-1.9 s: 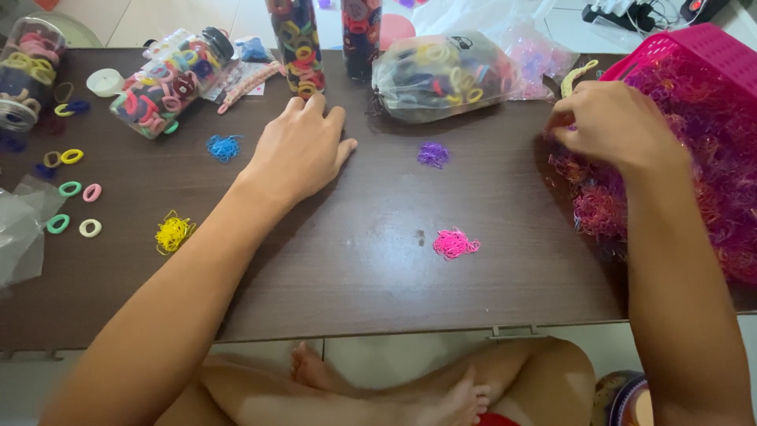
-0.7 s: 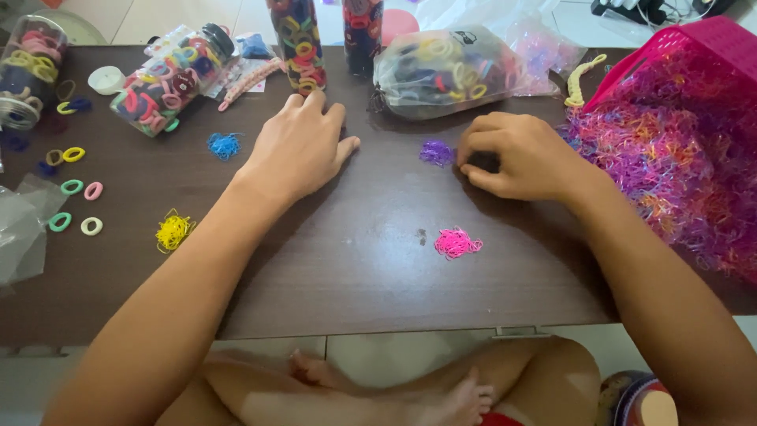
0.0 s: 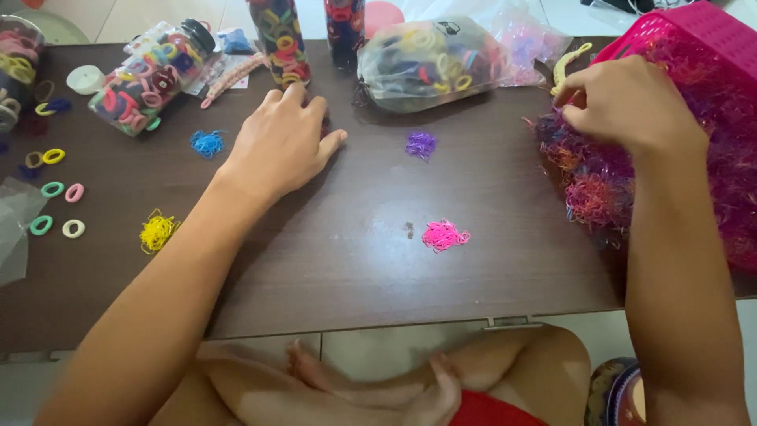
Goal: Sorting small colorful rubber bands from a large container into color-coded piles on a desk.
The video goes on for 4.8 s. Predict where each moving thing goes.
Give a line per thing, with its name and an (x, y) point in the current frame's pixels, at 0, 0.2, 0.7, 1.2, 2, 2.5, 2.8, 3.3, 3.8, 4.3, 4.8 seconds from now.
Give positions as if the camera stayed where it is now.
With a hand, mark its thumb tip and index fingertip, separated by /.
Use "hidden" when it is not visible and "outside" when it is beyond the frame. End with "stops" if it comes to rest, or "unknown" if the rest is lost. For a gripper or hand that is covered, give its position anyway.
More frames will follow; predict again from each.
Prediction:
small yellow rubber band: hidden hidden hidden hidden (508, 140) (508, 140) (504, 141) (433, 169) (302, 184) (147, 201) (151, 213)
left hand: (338, 133)/(315, 116) (340, 133)/(315, 115) (342, 137)/(315, 119) (342, 138)/(314, 119) (341, 139)/(314, 119) (341, 139)/(314, 119) (348, 128)/(324, 106) (428, 188)/(415, 164) (387, 156)/(385, 151) (136, 213)/(132, 208) (134, 225)/(136, 221)
right hand: (584, 117)/(564, 101) (582, 102)/(574, 91) (584, 160)/(568, 152) (586, 164)/(576, 151) (555, 127)/(546, 120) (553, 143)/(549, 131) (518, 142)/(518, 137) (440, 181)/(448, 166) (433, 168)/(435, 157) (455, 151)/(451, 142) (460, 149)/(457, 136)

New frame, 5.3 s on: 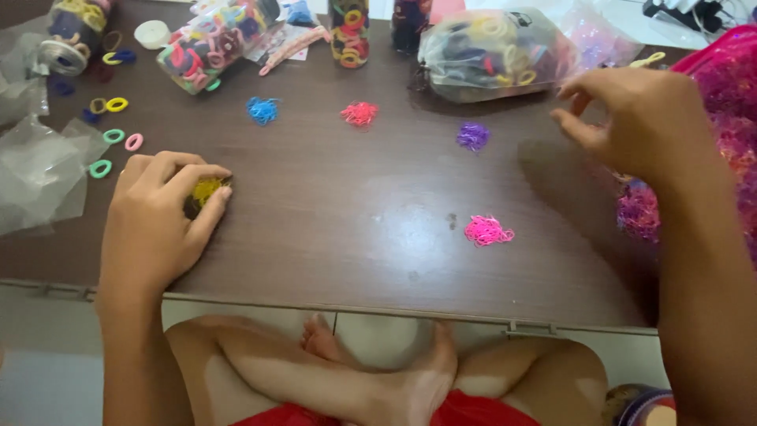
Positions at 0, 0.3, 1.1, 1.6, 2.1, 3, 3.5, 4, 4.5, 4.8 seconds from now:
small pink rubber band: hidden hidden hidden hidden hidden hidden hidden (577, 139) (557, 157) (532, 177)
left hand: (221, 192)/(223, 176) (221, 199)/(214, 167) (466, 190)/(464, 182) (465, 193)/(460, 188) (462, 193)/(459, 187) (464, 194)/(461, 187) (464, 195)/(461, 187) (464, 194)/(461, 187) (463, 194)/(460, 186) (476, 199)/(477, 184)
right hand: (572, 107)/(566, 87) (640, 145)/(631, 136) (610, 147)/(612, 134) (597, 125)/(606, 111) (598, 128)/(610, 122) (595, 135)/(597, 128) (589, 141)/(600, 131) (587, 142)/(599, 129) (565, 160)/(572, 161) (545, 180)/(546, 173)

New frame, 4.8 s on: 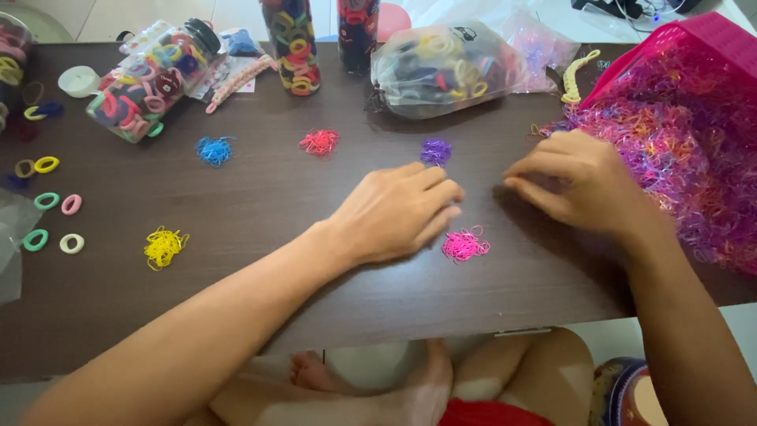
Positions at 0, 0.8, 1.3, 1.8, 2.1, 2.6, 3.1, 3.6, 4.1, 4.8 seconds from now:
small blue rubber band: hidden hidden hidden hidden hidden (579, 126) (512, 151) (469, 183) (209, 114) hidden
left hand: (453, 211)/(452, 196) (485, 255)/(484, 248) (485, 258)/(490, 246) (484, 257)/(489, 243) (483, 256)/(488, 243) (484, 255)/(488, 242) (475, 200)/(476, 171) (463, 182)/(455, 180) (191, 118)/(191, 100) (234, 122)/(219, 125)
right hand: (514, 183)/(515, 177) (600, 119)/(595, 116) (562, 140)/(575, 122) (566, 135)/(568, 129) (568, 127)/(572, 120) (587, 128)/(592, 115) (526, 134)/(522, 139) (472, 183)/(477, 183) (523, 131)/(524, 127) (536, 121)/(533, 120)

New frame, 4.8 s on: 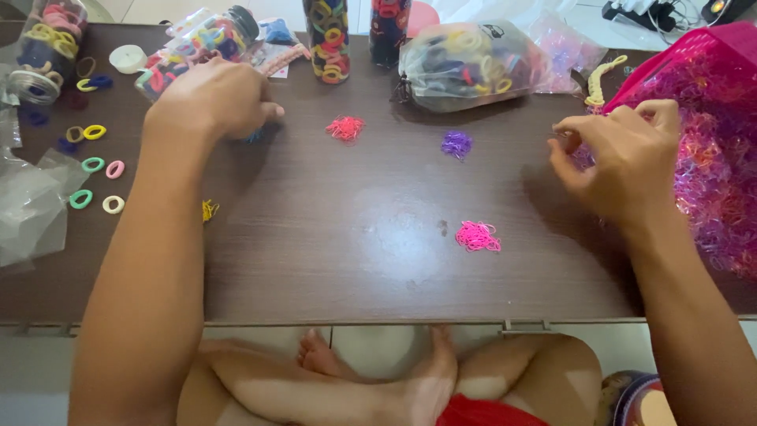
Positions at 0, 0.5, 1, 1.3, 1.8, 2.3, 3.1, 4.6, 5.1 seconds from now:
small blue rubber band: hidden hidden (547, 139) (490, 169) (481, 186) hidden hidden hidden hidden
left hand: (271, 112)/(256, 114) (304, 50)/(281, 57) (386, 78)/(375, 65) (463, 180)/(460, 154) (480, 179)/(461, 181) (326, 85)/(321, 83) (376, 100)/(374, 98) (421, 168)/(417, 164) (423, 168)/(416, 165)
right hand: (562, 127)/(559, 125) (601, 120)/(596, 117) (555, 131)/(563, 126) (498, 163)/(497, 165) (491, 190)/(491, 182) (570, 111)/(580, 91) (603, 141)/(600, 130) (595, 150)/(606, 139) (592, 142)/(591, 138)

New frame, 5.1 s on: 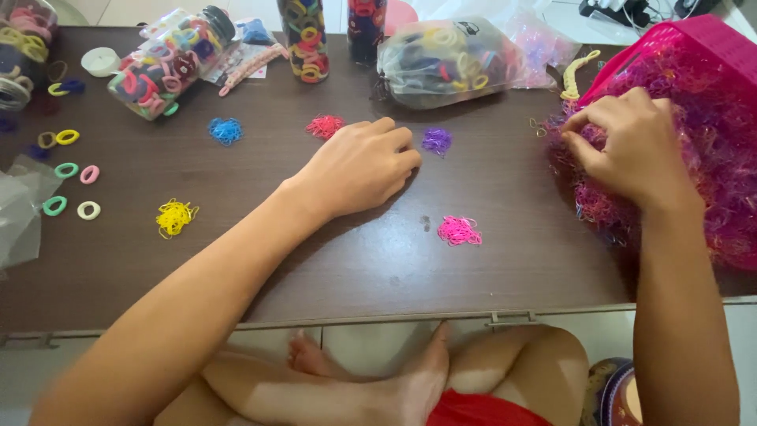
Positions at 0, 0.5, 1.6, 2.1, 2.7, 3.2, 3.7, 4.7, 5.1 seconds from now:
small purple rubber band: hidden hidden hidden hidden (556, 147) (533, 139) (502, 149) (482, 153) (460, 137)
right hand: (574, 135)/(573, 131) (571, 128)/(564, 121) (575, 150)/(576, 131) (570, 142)/(580, 133) (563, 134)/(578, 134) (540, 144)/(545, 136) (514, 155)/(512, 141) (489, 155)/(491, 145) (464, 139)/(467, 135)

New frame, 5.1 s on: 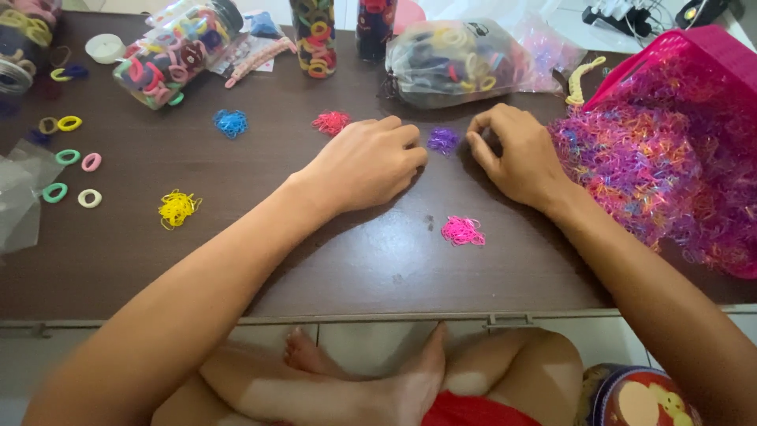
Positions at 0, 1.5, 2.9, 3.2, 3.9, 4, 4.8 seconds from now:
small yellow rubber band: (541, 123) (541, 123) (533, 121) (508, 111) (449, 154) (451, 152) (159, 184)
left hand: (415, 163)/(413, 158) (405, 158)/(401, 153) (403, 158)/(396, 154) (410, 162)/(406, 148) (449, 150)/(436, 148) (447, 145)/(437, 146) (151, 194)/(144, 182)
right hand: (470, 136)/(474, 133) (424, 155)/(423, 133) (540, 125)/(551, 122) (515, 113)/(515, 113) (454, 158)/(451, 155) (456, 155)/(454, 151) (458, 150)/(458, 139)

